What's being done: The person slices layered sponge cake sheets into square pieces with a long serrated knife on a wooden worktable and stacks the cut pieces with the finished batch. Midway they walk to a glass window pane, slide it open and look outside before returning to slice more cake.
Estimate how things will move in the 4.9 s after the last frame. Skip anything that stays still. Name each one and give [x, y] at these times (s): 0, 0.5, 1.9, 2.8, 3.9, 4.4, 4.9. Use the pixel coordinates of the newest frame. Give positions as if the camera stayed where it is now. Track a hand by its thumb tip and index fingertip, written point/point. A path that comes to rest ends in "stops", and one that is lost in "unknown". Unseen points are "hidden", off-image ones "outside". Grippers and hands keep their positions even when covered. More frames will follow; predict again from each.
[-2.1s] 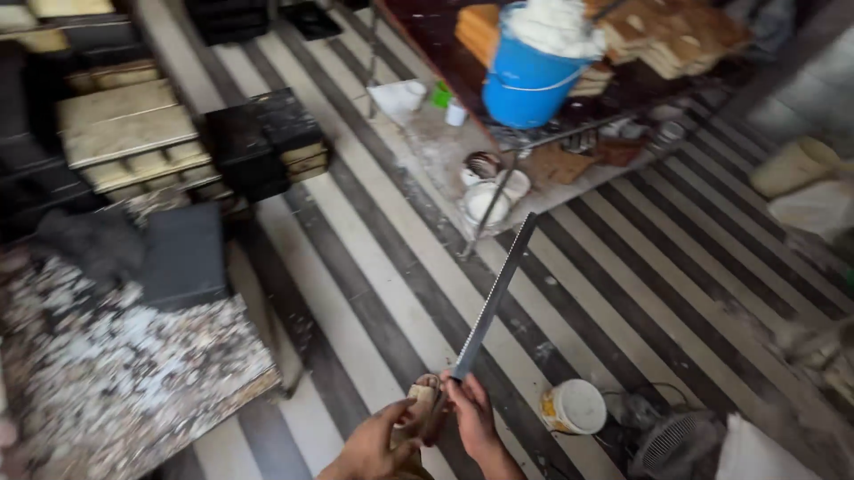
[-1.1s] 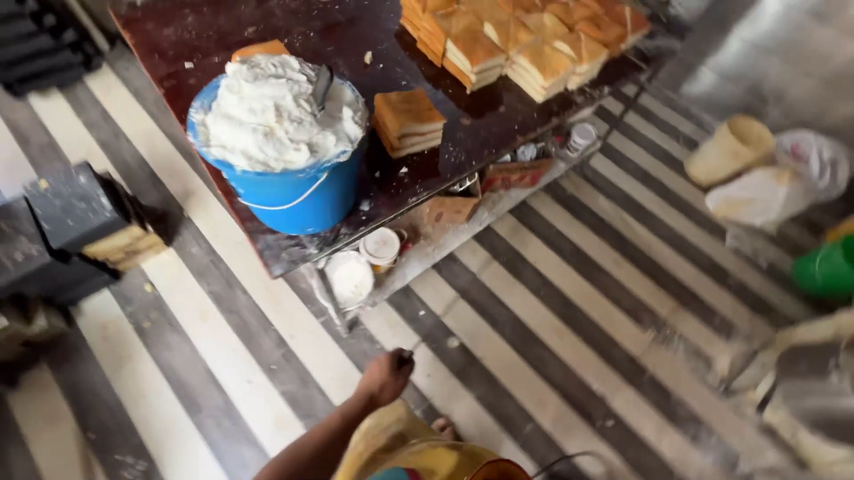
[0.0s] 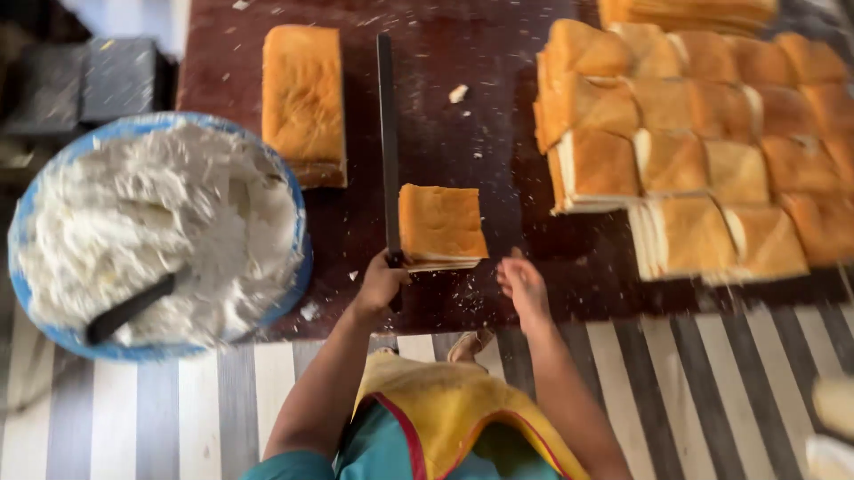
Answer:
long serrated knife: [388, 167] [381, 151] [429, 197] [465, 246] [468, 213] [441, 303] [452, 262]
square layered cake stack: [442, 227] [475, 225] [461, 239] [455, 239] stops
left hand: [407, 276]/[408, 261] [446, 247]/[443, 239] [443, 283]/[433, 268] [446, 356]/[445, 317] [453, 303]/[449, 261] [419, 394]/[425, 344] [433, 353]/[434, 307]
right hand: [508, 265]/[504, 262] [516, 265]/[504, 264] [496, 217]/[493, 196] [472, 227]/[481, 188] [461, 230]/[462, 195] [435, 246]/[419, 215] [432, 251]/[417, 216]

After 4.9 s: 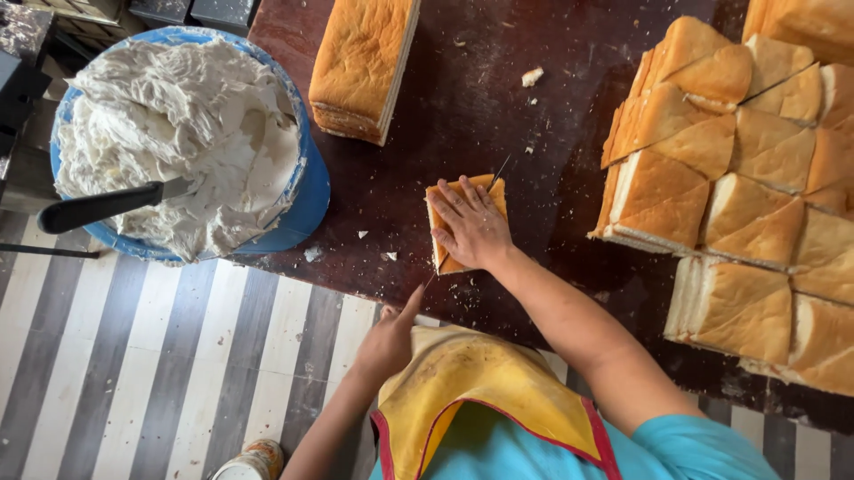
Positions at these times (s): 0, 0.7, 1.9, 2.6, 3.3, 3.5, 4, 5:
long serrated knife: [451, 251] [426, 280] [395, 338] [483, 156] [636, 198] [693, 192] [506, 184] [291, 63]
square layered cake stack: [467, 224] [466, 219] [465, 221] [482, 223] [571, 287] [628, 301] [663, 285] [663, 285]
small cake scrap: [532, 77] [532, 77] [532, 77] [532, 77] [532, 77] [532, 77] [532, 77] [556, 51]
left hand: [401, 333]/[417, 289] [398, 333]/[410, 294] [353, 413]/[361, 385] [429, 272]/[429, 263] [555, 282]/[561, 272] [610, 283]/[620, 272] [459, 279]/[454, 273] [368, 152]/[359, 150]
right hand: [433, 233]/[430, 194] [432, 230]/[429, 191] [437, 228]/[440, 187] [519, 242]/[521, 225] [584, 325]/[575, 321] [633, 336]/[623, 331] [570, 330]/[570, 318] [505, 73]/[523, 36]

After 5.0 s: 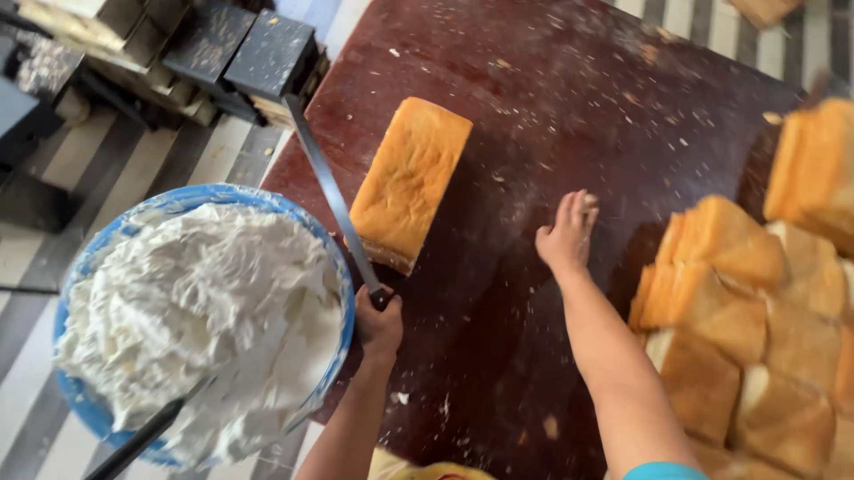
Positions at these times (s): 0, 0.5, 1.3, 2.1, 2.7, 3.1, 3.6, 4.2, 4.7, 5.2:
long serrated knife: [331, 197] [296, 185] [449, 286] [440, 351] [488, 428] [489, 420] [469, 457] [506, 398] [483, 420] [464, 431]
layered sponge cake block: [410, 183] [405, 184] [497, 400] [486, 397] [480, 405] [481, 401] [480, 403] [478, 418] [477, 413] [471, 414]
small cake scrap: [590, 201] [610, 168] stops
left hand: [396, 295]/[387, 292] [397, 273]/[390, 267] [419, 379]/[431, 364] [395, 466]/[384, 453] outside outside outside outside/[459, 443] outside/[452, 456] outside/[435, 466]
right hand: [543, 227]/[566, 197] [453, 121]/[439, 119] [581, 426]/[570, 404] [559, 434]/[560, 408] [492, 428]/[517, 388] [490, 420]/[513, 382] [492, 421]/[513, 381] [475, 415]/[481, 372] [469, 411]/[471, 367] [466, 409]/[467, 365]

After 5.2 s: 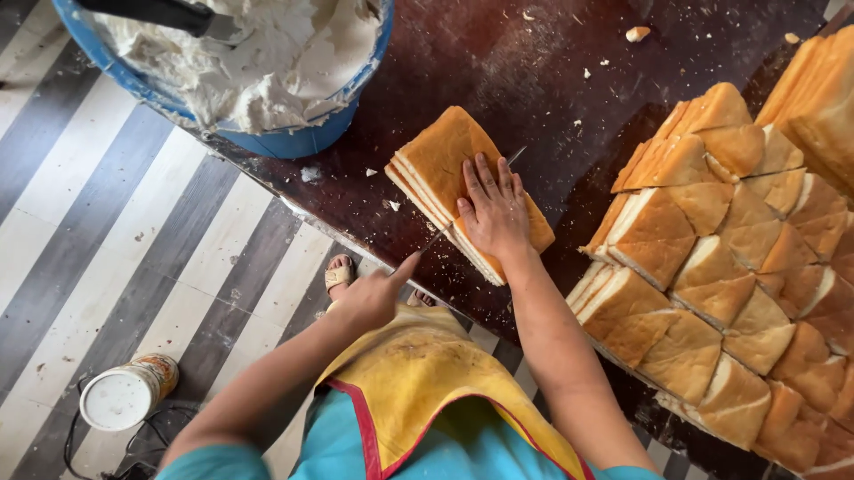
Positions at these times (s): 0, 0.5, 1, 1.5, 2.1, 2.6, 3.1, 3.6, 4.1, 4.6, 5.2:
long serrated knife: [451, 224] [394, 271] [467, 244] [468, 190] [506, 244] [530, 231] [485, 258] [536, 219] [508, 231] [495, 236] [519, 217]
layered sponge cake block: [467, 195] [460, 192] [448, 147] stops
square layered cake stack: hidden hidden [529, 233] [515, 231] [504, 229] [505, 229] [505, 228] [516, 229] [516, 229] [519, 227] [520, 223]
left hand: [392, 294]/[418, 250] [327, 346]/[351, 307] [406, 300]/[426, 268] [400, 269]/[415, 235] [405, 307]/[432, 278] [442, 288]/[476, 249] [398, 325]/[431, 279] [450, 284]/[477, 245] [422, 291]/[455, 259] [418, 297]/[444, 264] [434, 287]/[462, 253]
right hand: [460, 199]/[468, 161] [457, 197]/[467, 158] [541, 253]/[554, 251] [540, 247]/[542, 225] [526, 234]/[557, 215] [525, 234]/[557, 209] [528, 231]/[555, 210] [490, 226]/[511, 191] [487, 222]/[500, 186] stops

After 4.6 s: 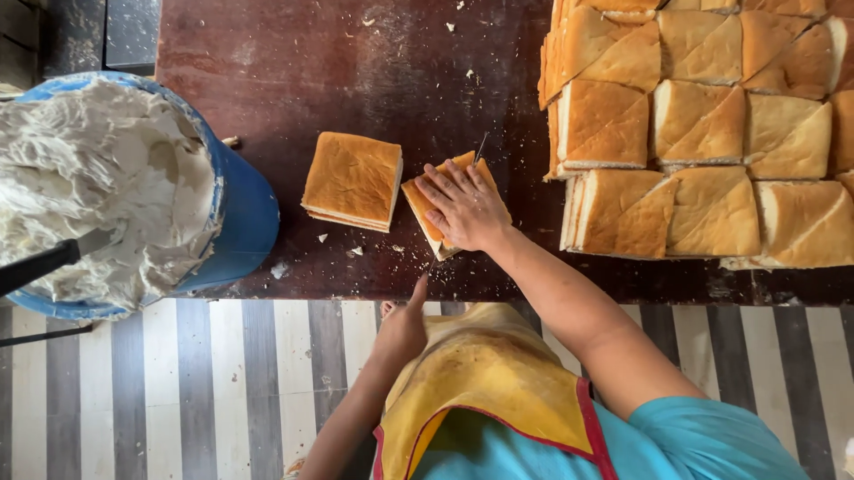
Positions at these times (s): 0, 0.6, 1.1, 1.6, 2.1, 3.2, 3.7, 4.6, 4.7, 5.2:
long serrated knife: [451, 220] [462, 190] [411, 316] [460, 229] [453, 245] [305, 89] [335, 86] [399, 202] [396, 207] [386, 223]
layered sponge cake block: [352, 180] [352, 180] [352, 180] [352, 180] [352, 180] [352, 180] [362, 170] [397, 204] stops
square layered cake stack: [454, 204] [454, 199] [453, 203] [476, 191] [477, 202] [481, 76] outside stops
left hand: [417, 313]/[423, 272] [429, 295]/[434, 252] [376, 403]/[381, 372] [418, 326]/[424, 293] [399, 333]/[408, 301] [311, 205]/[303, 199] [331, 173]/[338, 173] [355, 301]/[351, 266] [353, 306]/[352, 270] [330, 321]/[342, 280]
right hand: [429, 213]/[421, 176] [429, 211]/[422, 175] [428, 211]/[422, 175] [503, 194]/[529, 172] [504, 228]/[520, 219] [491, 82]/[477, 98] [478, 74]/[481, 76] [421, 211]/[444, 173] [414, 210]/[434, 167] [411, 202]/[428, 163]

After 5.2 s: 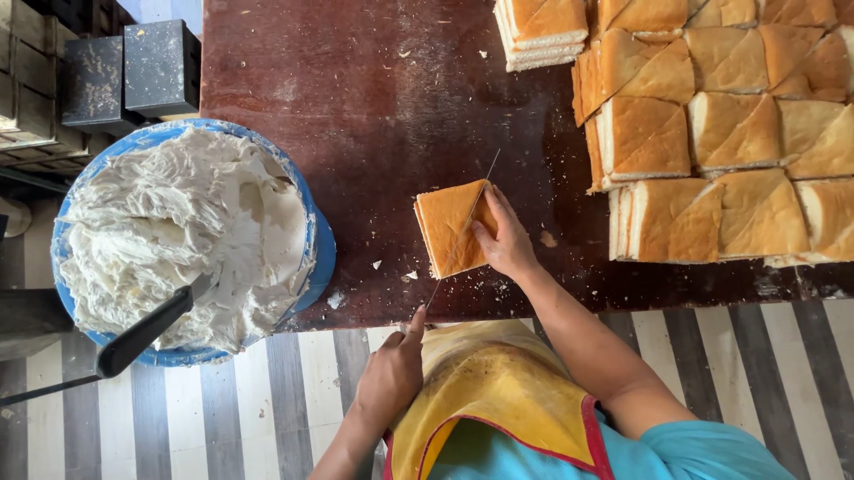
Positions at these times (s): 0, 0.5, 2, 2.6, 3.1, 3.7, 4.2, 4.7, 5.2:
long serrated knife: [458, 245] [460, 235] [427, 299] [437, 273] [411, 332] [490, 234] [457, 125] [471, 12] [503, 248]
layered sponge cake block: [456, 228] [459, 230] [458, 220] [459, 216] [458, 221] [485, 222] [476, 210] [555, 68] [558, 64]
left hand: [411, 348]/[420, 305] [418, 337]/[426, 290] [400, 359]/[411, 314] [415, 328]/[426, 286] [372, 416]/[379, 385] [442, 318]/[437, 290] [467, 208]/[471, 205] [510, 109]/[511, 108] [437, 291]/[431, 283]
right hand: [474, 223]/[489, 185] [475, 224]/[489, 188] [437, 236]/[432, 198] [436, 237]/[430, 198] [433, 241]/[427, 200] [522, 224]/[530, 218] [496, 238]/[491, 257] [557, 102]/[545, 115] [493, 197]/[493, 189]

